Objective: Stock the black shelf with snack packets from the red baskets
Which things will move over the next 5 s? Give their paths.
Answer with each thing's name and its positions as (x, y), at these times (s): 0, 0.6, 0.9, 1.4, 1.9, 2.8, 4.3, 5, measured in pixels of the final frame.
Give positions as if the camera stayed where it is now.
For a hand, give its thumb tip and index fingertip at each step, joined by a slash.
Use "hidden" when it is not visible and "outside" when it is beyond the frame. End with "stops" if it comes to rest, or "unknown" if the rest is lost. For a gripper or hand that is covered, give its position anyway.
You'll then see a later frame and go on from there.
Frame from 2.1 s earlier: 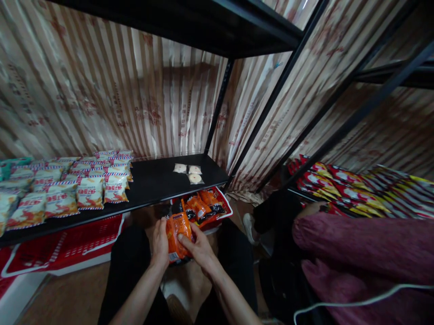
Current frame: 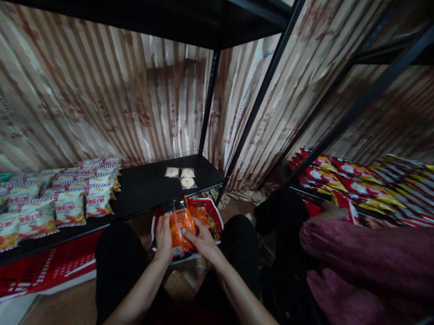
orange snack packet: (181, 229) (175, 217) (176, 228) (166, 229) (158, 229) (150, 222) (152, 179) (149, 167)
left hand: (166, 214)/(169, 214) (159, 204)/(165, 204) (161, 215)/(163, 214) (152, 218)/(155, 218) (142, 216)/(148, 220) (129, 209)/(132, 211) (139, 172)/(140, 173) (144, 170)/(143, 167)
right hand: (182, 229)/(182, 221) (173, 215)/(174, 208) (175, 227)/(176, 220) (166, 226)/(167, 220) (159, 226)/(160, 218) (151, 218)/(149, 212) (154, 180)/(155, 179) (151, 173)/(153, 167)

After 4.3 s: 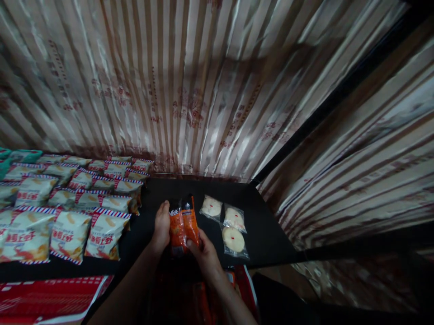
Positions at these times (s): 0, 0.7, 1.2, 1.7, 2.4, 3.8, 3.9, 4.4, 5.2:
orange snack packet: (183, 225) (183, 202) (175, 198) (171, 194) (171, 192) (165, 180) (164, 179) (161, 179) (158, 179)
left hand: (166, 203)/(168, 203) (175, 207)/(175, 198) (171, 201)/(171, 196) unknown
right hand: (187, 240)/(187, 227) (183, 214)/(188, 201) (174, 220)/(178, 201) (171, 227)/(174, 203) (179, 206)/(183, 197) (166, 187)/(168, 187) (165, 186)/(167, 186) (164, 187)/(165, 190) (164, 189)/(169, 183)

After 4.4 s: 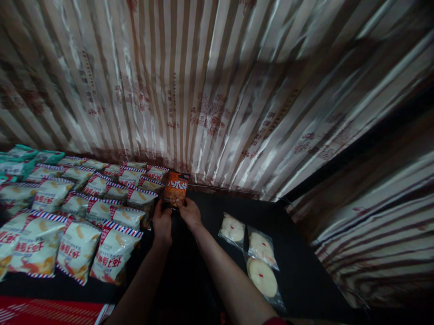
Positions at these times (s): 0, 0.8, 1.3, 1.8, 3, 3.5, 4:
left hand: (171, 208)/(166, 198) (171, 213)/(165, 205) (176, 214)/(172, 205) unknown
right hand: (178, 200)/(179, 203) (178, 203)/(183, 195) (180, 205)/(182, 194) (185, 193)/(186, 186) unknown

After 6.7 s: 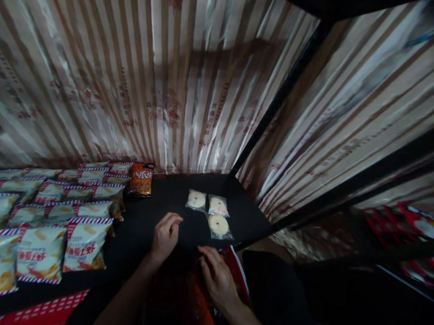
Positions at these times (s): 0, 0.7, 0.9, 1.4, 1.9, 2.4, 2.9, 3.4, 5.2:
orange snack packet: hidden (188, 290) (185, 295) (178, 292) (181, 298) (193, 306) (194, 304) (188, 297) (183, 287)
left hand: (175, 221)/(184, 223) (183, 304)/(183, 280) (177, 318)/(175, 289) outside/(164, 298) outside/(174, 301) outside/(183, 306) (184, 312)/(170, 292) (189, 291)/(182, 280) (177, 253)/(169, 252)
right hand: (204, 259)/(196, 249) (203, 301)/(196, 283) (200, 312)/(196, 289) (200, 310)/(196, 284) (200, 307)/(195, 286) (215, 323)/(204, 309) (211, 311)/(205, 302) (207, 306)/(202, 289) (194, 292)/(184, 282)

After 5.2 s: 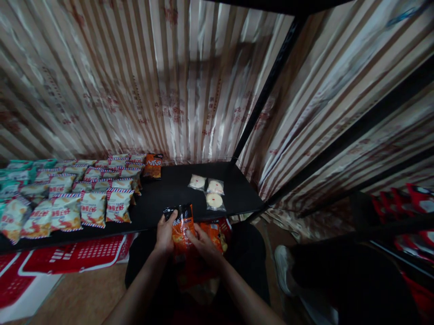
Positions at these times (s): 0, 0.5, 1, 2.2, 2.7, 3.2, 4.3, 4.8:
orange snack packet: (181, 229) (180, 227) (176, 224) (173, 218) (170, 218) (167, 218) (165, 216) (170, 209)
left hand: (178, 210)/(173, 212) (175, 215)/(176, 214) (173, 218)/(174, 220) (163, 217)/(164, 214) (159, 216)/(165, 213) unknown
right hand: (187, 229)/(182, 227) (185, 222)/(184, 221) (180, 221)/(179, 218) (171, 235)/(179, 215) (167, 237)/(173, 216) (169, 235)/(169, 218) (170, 224)/(172, 215) (172, 218)/(176, 211)

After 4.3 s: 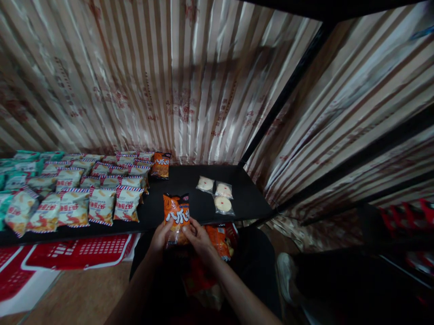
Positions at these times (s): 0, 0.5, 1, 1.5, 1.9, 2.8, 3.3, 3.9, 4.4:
orange snack packet: (177, 218) (182, 211) (180, 205) (176, 203) (174, 197) (168, 180) (164, 175) (162, 173) (161, 172)
left hand: (174, 218)/(180, 218) (178, 216)/(176, 213) (180, 228)/(175, 215) (174, 225)/(170, 213) (169, 218)/(163, 209) (167, 207)/(167, 195) (164, 199)/(163, 187) (162, 196)/(161, 183) (162, 196)/(160, 183)
right hand: (183, 228)/(183, 217) (185, 221)/(187, 214) (183, 212)/(186, 206) (178, 210)/(181, 203) (176, 203)/(180, 197) (170, 186)/(172, 182) (165, 180)/(166, 176) stops

